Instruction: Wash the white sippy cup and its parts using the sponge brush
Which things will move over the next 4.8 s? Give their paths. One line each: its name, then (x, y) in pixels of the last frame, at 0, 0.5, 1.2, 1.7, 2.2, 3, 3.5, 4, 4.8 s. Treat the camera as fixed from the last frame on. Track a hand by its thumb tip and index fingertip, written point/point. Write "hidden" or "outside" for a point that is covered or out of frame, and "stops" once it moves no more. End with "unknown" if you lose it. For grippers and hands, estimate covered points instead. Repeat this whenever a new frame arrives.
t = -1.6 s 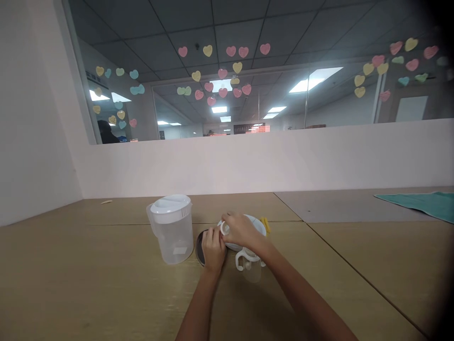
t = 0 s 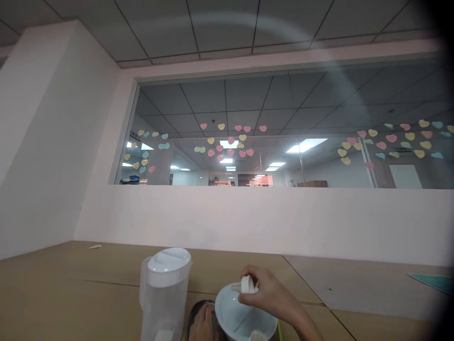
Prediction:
white screw collar with nipple and straw: (246, 285) (247, 287) (248, 294) (249, 289) (258, 310) (260, 332) (263, 332) (261, 338) (258, 337)
sippy cup with white handles: (258, 336) (258, 336) (258, 336) (258, 336) (258, 336) (258, 336) (258, 336) outside outside
left hand: (211, 332)/(214, 310) (211, 332)/(209, 305) (210, 337)/(210, 309) (210, 333)/(212, 311) (209, 318)/(210, 300) (215, 323)/(210, 306) (215, 314)/(208, 303) outside/(258, 320) outside/(253, 323)
right hand: (243, 300)/(243, 285) (245, 303)/(244, 285) (247, 312)/(243, 288) (248, 305)/(244, 286) (261, 331)/(253, 309) outside/(257, 320) outside/(262, 322) outside/(263, 332) outside

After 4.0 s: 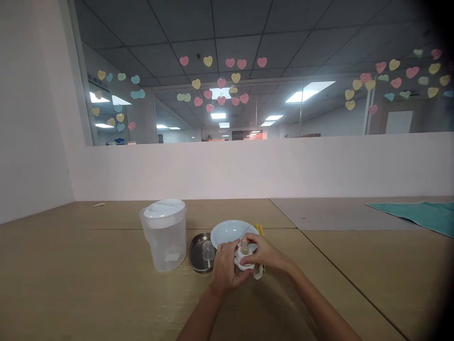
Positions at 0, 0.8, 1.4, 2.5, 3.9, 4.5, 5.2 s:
clear dome cap: (208, 251) (208, 251) (208, 251) (208, 251) (206, 242) (201, 240) (242, 242)
left hand: (252, 269)/(242, 243) (243, 263)/(238, 245) (248, 264)/(243, 248) (249, 265)/(241, 246) (208, 243)/(202, 234) (206, 237)/(197, 232) (242, 247)/(235, 230)
right hand: (242, 262)/(245, 249) (246, 264)/(242, 269) (248, 259)/(243, 255) (247, 255)/(242, 239) (258, 237)/(255, 226) (265, 239)/(261, 245) (261, 248)/(257, 251)

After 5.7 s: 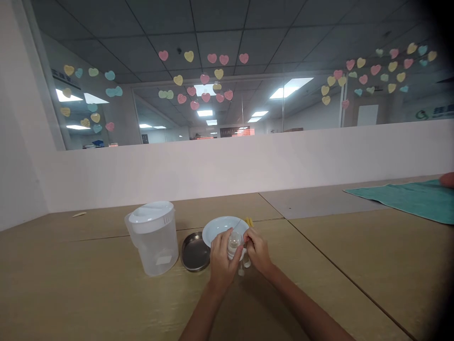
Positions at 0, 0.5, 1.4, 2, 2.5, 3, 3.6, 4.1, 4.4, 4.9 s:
clear dome cap: (236, 241) (234, 241) (234, 241) (234, 242) (234, 242) (234, 242) (234, 242) (234, 240) (236, 238) (251, 224)
left hand: (238, 245)/(232, 229) (239, 248)/(231, 230) (239, 250)/(230, 231) (239, 250)/(229, 231) (239, 251)/(229, 231) (239, 250)/(229, 231) (240, 252)/(228, 231) (241, 255)/(226, 233) (243, 257)/(228, 233) (246, 258)/(229, 233)
right hand: (250, 243)/(247, 244) (252, 243)/(251, 245) (253, 242)/(252, 243) (249, 243)/(245, 246) (250, 244)/(247, 247) (249, 244)/(248, 248) (248, 243)/(245, 245) (237, 243)/(235, 233) (238, 241)/(236, 232) (255, 230)/(256, 218)

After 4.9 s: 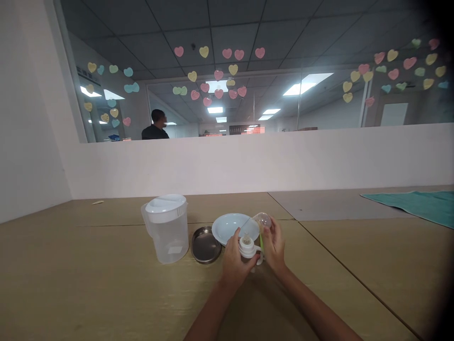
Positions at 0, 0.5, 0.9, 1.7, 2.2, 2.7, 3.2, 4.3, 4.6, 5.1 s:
white screw collar with nipple and straw: (247, 244) (247, 244) (246, 243) (244, 243) (244, 241) (244, 235) (247, 239) (267, 218) (265, 227) (261, 240)
clear dome cap: (263, 222) (249, 229) hidden hidden hidden hidden hidden hidden hidden hidden
right hand: (266, 227)/(268, 216) (251, 232)/(249, 224) (249, 232)/(249, 219) (246, 245)/(241, 225) (245, 244)/(243, 225) (246, 239)/(242, 227) (251, 252)/(248, 232) (264, 221)/(268, 217) (262, 230)/(262, 222) (254, 250)/(255, 245)

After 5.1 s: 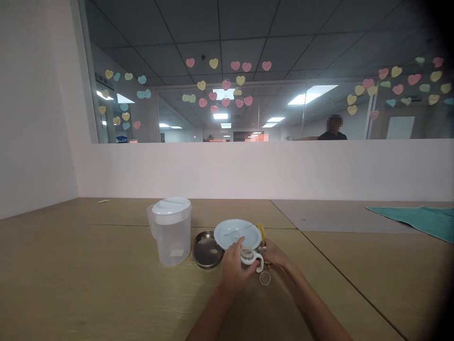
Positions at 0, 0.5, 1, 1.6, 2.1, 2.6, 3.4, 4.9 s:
white screw collar with nipple and straw: (263, 247) (260, 248) (273, 230) (251, 226) (248, 230) (233, 244) (239, 253) (239, 244)
yellow sponge brush with green handle: (263, 237) (261, 232) (268, 246) (268, 246) (268, 246) (268, 246) (268, 246) (262, 232)
left hand: (256, 261)/(244, 238) (255, 260)/(244, 238) (257, 261)/(245, 239) (257, 262)/(244, 240) (247, 254)/(239, 235) (238, 255)/(231, 235) (245, 260)/(236, 240) (224, 238)/(218, 228)
right hand: (256, 257)/(258, 252) (256, 258)/(257, 248) (267, 233)/(275, 228) (248, 229)/(252, 223) (247, 221)/(249, 224) (228, 246)/(229, 240) (236, 233)/(240, 245) (266, 238)/(262, 239)

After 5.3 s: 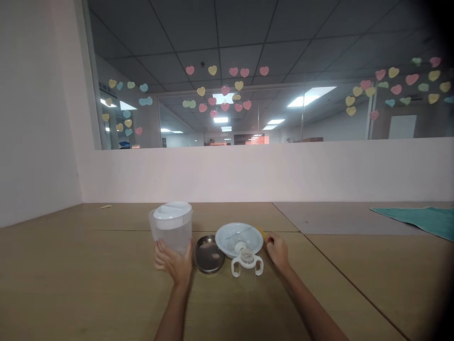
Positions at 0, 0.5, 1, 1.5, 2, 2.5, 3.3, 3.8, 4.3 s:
clear plastic pitcher with white lid: (172, 235) (176, 232) (201, 227) (201, 228) (207, 228) (205, 227) (178, 233) (174, 235) (173, 236)
left hand: (190, 237)/(160, 238) (191, 239)/(162, 237) (203, 244)/(191, 231) (204, 244)/(190, 231) (208, 246)/(191, 234) (207, 245)/(188, 234) (193, 241)/(162, 240) (191, 240)/(159, 241) (232, 237)/(233, 239)

